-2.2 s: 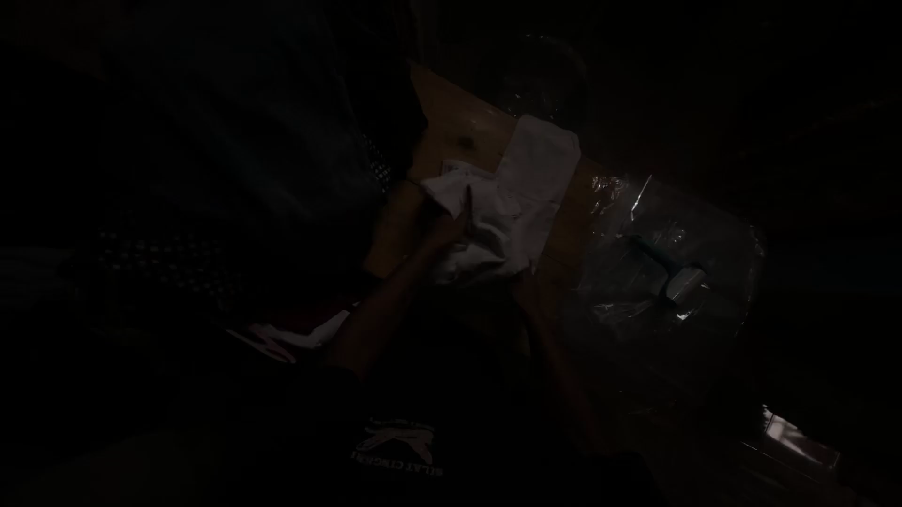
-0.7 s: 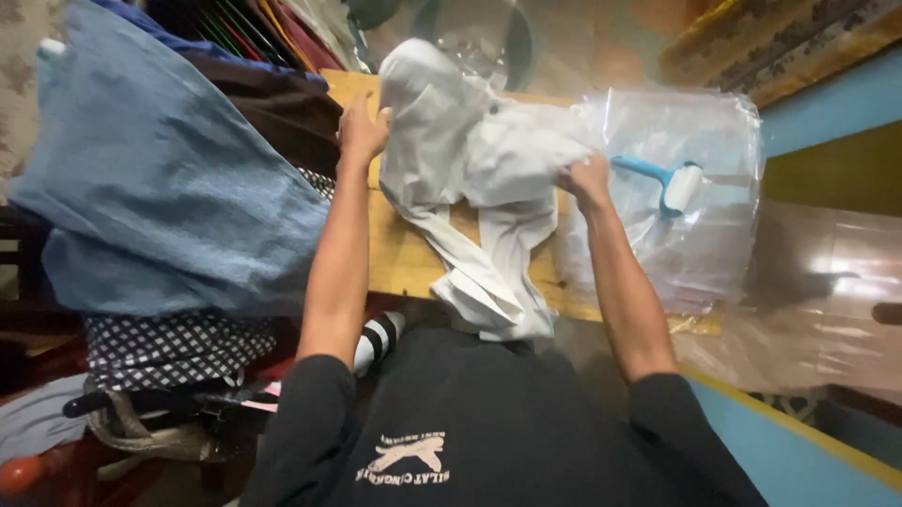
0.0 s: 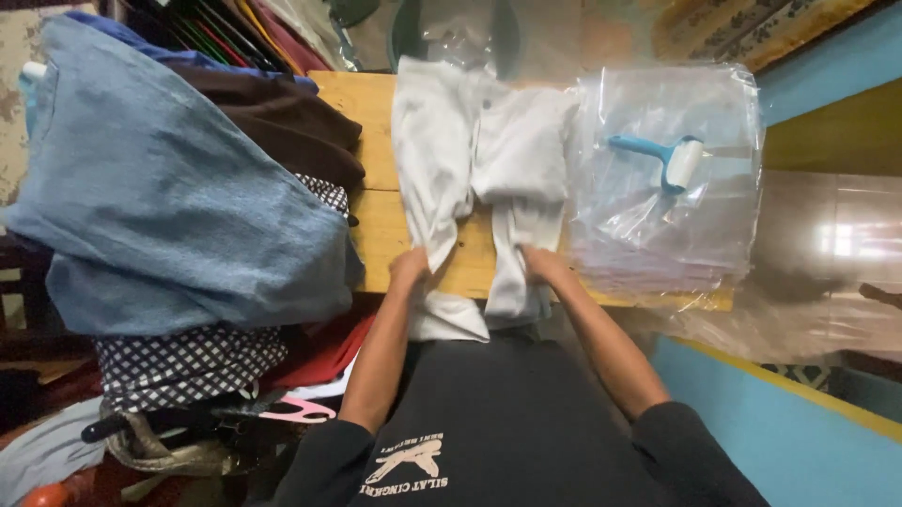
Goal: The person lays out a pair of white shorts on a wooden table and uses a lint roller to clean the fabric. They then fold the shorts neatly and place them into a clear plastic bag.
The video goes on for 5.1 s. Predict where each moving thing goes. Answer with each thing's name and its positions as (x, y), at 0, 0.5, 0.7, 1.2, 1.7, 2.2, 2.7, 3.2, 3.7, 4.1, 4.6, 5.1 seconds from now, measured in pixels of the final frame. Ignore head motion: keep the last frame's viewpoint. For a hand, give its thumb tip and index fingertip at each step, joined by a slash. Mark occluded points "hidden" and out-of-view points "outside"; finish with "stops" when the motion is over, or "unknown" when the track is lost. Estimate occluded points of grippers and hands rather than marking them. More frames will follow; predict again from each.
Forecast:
white trousers: (476, 169) (476, 194) (465, 226) (465, 227) (466, 178) (462, 188) stops
blue lint roller: (668, 158) (668, 158) (668, 158) (668, 158) (668, 158) (668, 158) (668, 158) (668, 158) (668, 158) (671, 165) (568, 139) (497, 115)
left hand: (431, 274)/(426, 253) (431, 229)/(414, 209) (421, 248)/(403, 239) (391, 179)/(388, 157) (362, 97)/(354, 73) (420, 182)/(403, 154) (431, 191)/(405, 155) (422, 225)/(404, 195) (434, 236)/(416, 199) (445, 217)/(425, 192) (543, 204)/(526, 160) (476, 129)/(471, 131)
right hand: (518, 272)/(521, 248) (520, 220)/(538, 193) (526, 255)/(530, 256) (530, 183)/(528, 168) (552, 106)/(558, 87) (504, 204)/(521, 171) (472, 202)/(499, 155) (491, 239)/(508, 208) (584, 194)/(586, 185) (647, 170)/(651, 153) (525, 169)/(526, 167) (531, 139)/(528, 102)

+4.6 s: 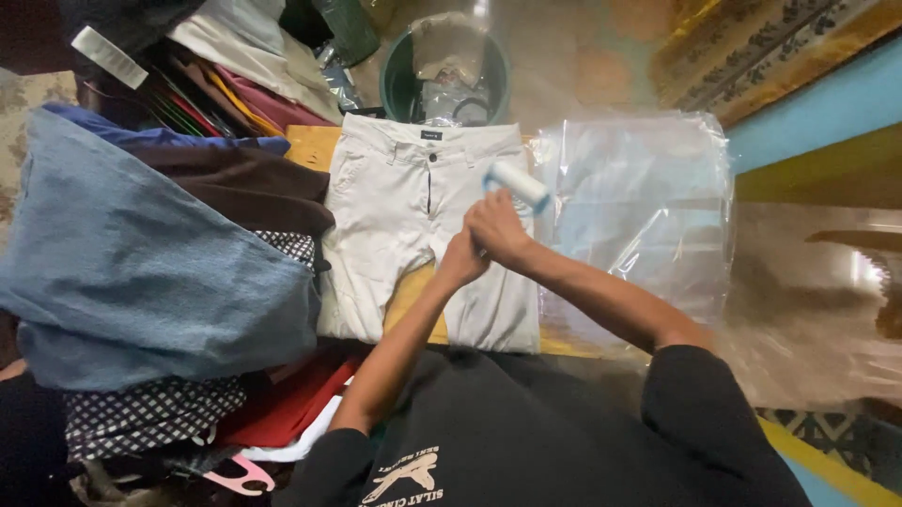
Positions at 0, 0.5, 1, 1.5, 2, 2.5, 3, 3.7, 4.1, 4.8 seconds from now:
white trousers: (430, 228) (430, 228) (430, 228) (430, 228) (432, 209) (427, 199) (422, 208) stops
blue lint roller: (507, 194) (446, 170) (366, 130) (340, 167) (383, 161) (399, 212) (456, 244) (479, 187) (490, 208) (359, 190)
left hand: (494, 252)/(479, 209) (432, 178)/(431, 178) (364, 148)/(365, 152) (349, 190)/(355, 198) (386, 187)/(389, 188) (396, 214)/(390, 214) (443, 243)/(440, 239) (483, 187)/(470, 172) (491, 201)/(483, 185) (356, 202)/(360, 206)
right hand: (478, 218)/(479, 216) (498, 181)/(495, 145) (500, 170)/(505, 144) (399, 180)/(425, 141) (454, 209)/(466, 178) (458, 269)/(491, 234) (469, 303)/(494, 270) (469, 310)/(493, 267) (469, 307)/(493, 263) (432, 221)/(458, 188)

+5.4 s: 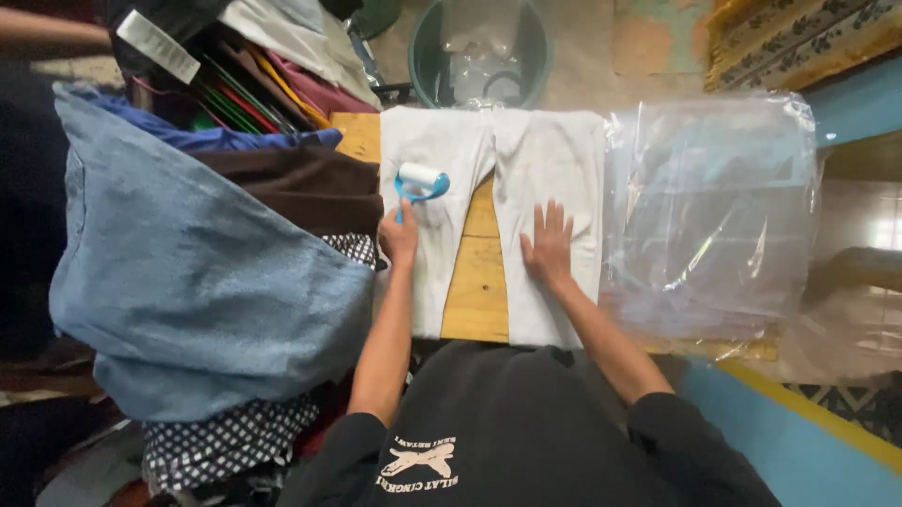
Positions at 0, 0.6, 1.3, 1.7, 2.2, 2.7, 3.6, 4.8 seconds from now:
white trousers: (500, 190) (510, 201) (507, 200) (507, 200) (507, 200) (507, 200) (507, 200) (481, 242)
blue lint roller: (414, 190) (436, 203) (510, 238) (405, 219) (516, 203) (666, 202) (725, 210) (725, 210)
left hand: (408, 199)/(404, 204) (451, 230)/(430, 219) (515, 263)/(494, 254) (419, 243)/(397, 233) (520, 246)/(504, 233) (616, 277)/(620, 236) (503, 258)/(498, 240) (444, 228)/(415, 209)
right hand: (521, 232)/(537, 202) (540, 284)/(558, 256) (543, 304)/(566, 275) (545, 304)/(568, 273) (534, 255)/(530, 252) (645, 228)/(644, 232) (521, 224)/(532, 193) (525, 232)/(543, 202)

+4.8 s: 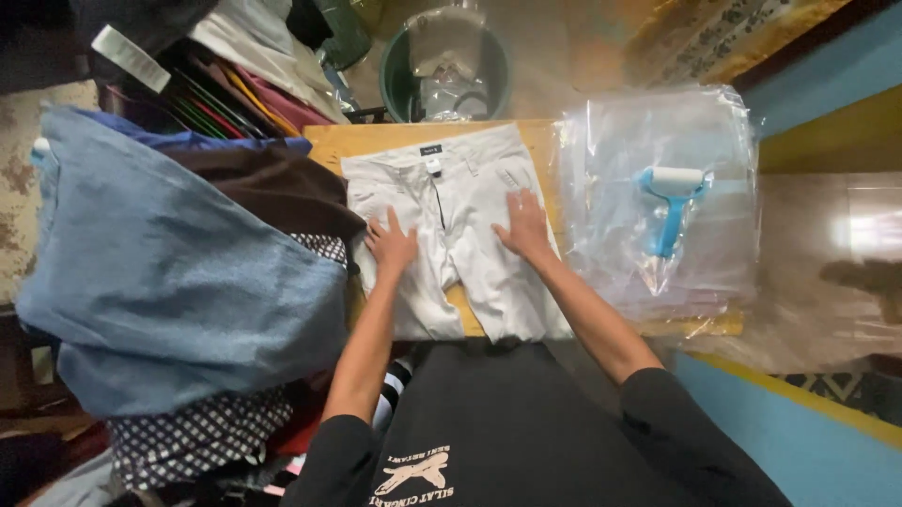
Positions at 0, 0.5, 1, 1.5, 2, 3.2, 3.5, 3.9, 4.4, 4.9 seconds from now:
white trousers: (451, 237) (448, 206) (447, 211) (457, 211) (458, 219) (444, 204) stops
left hand: (417, 229)/(388, 213) (419, 172)/(394, 146) (406, 180)/(385, 162) (483, 306)/(472, 305) (453, 216)/(454, 217) (489, 260)/(466, 252) (486, 279)/(474, 277) (471, 264)/(459, 262) (484, 231)/(469, 197) (486, 228)/(472, 192)
right hand: (493, 227)/(509, 197) (486, 191)/(509, 155) (524, 223)/(530, 221) (560, 315)/(575, 302) (576, 221)/(575, 218) (528, 258)/(545, 245) (526, 273)/(533, 261) (532, 268)/(544, 261) (491, 267)/(507, 227) (666, 215)/(692, 201)

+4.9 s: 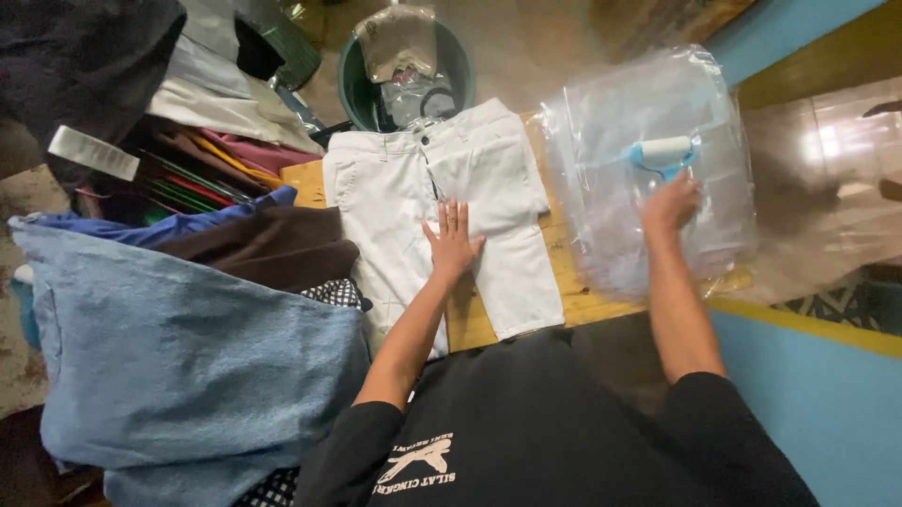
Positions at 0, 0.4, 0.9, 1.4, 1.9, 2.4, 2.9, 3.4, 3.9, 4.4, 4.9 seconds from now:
blue lint roller: (667, 163) (664, 163) (504, 205) (510, 300) (513, 265) (464, 202) (435, 184) (460, 178) (498, 276) (518, 265) (586, 203)
left hand: (485, 238)/(464, 205) (492, 229)/(467, 200) (529, 216)/(524, 209) (506, 301)/(497, 302) (506, 272)/(497, 268) (459, 206)/(451, 202) (427, 183)/(426, 187) (452, 179)/(447, 183) (486, 273)/(476, 271) (506, 266)/(496, 267) (581, 234)/(571, 222)
right hand: (659, 188)/(681, 170) (659, 201)/(677, 196) (541, 255)/(544, 239) (547, 318)/(535, 266) (544, 321)/(534, 266) (517, 222)/(507, 167) (526, 215)/(504, 148) (525, 215)/(504, 149) (517, 250)/(508, 224) (531, 308)/(531, 290) (562, 264)/(576, 254)

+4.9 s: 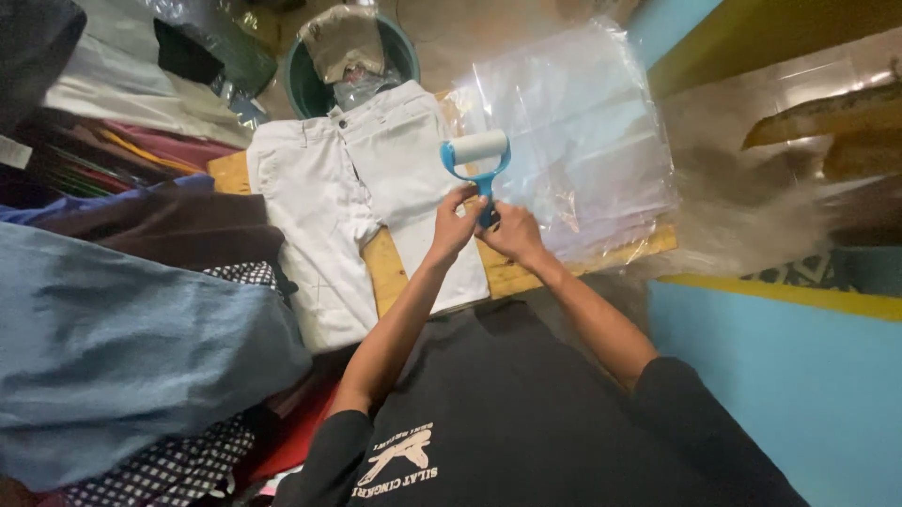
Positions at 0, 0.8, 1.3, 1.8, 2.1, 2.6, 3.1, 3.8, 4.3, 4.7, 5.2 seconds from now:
blue lint roller: (479, 166) (396, 208) (395, 212) (393, 208) stops
clear plastic bag: (564, 148) (573, 137) (572, 138) (564, 127) (573, 126) (567, 131) (565, 129) (558, 132) (564, 132) stops
left hand: (483, 198)/(477, 190) (407, 224)/(398, 219) (415, 236)/(404, 235) (417, 231)/(393, 229) (432, 228)/(401, 208) (547, 205)/(553, 168) (522, 166)/(535, 138) (517, 176)/(538, 142) (518, 176)/(525, 148) (531, 189)/(538, 153) (527, 177)/(523, 135)
right hand: (474, 232)/(490, 223) (563, 171)/(567, 160) (624, 103)/(627, 90) (608, 110)/(620, 88) (557, 156)/(565, 163) (640, 143)/(628, 149) (542, 195)/(548, 178) (567, 173)/(567, 163) (584, 124)/(584, 113) (557, 142)/(552, 130) (537, 199)/(546, 188)

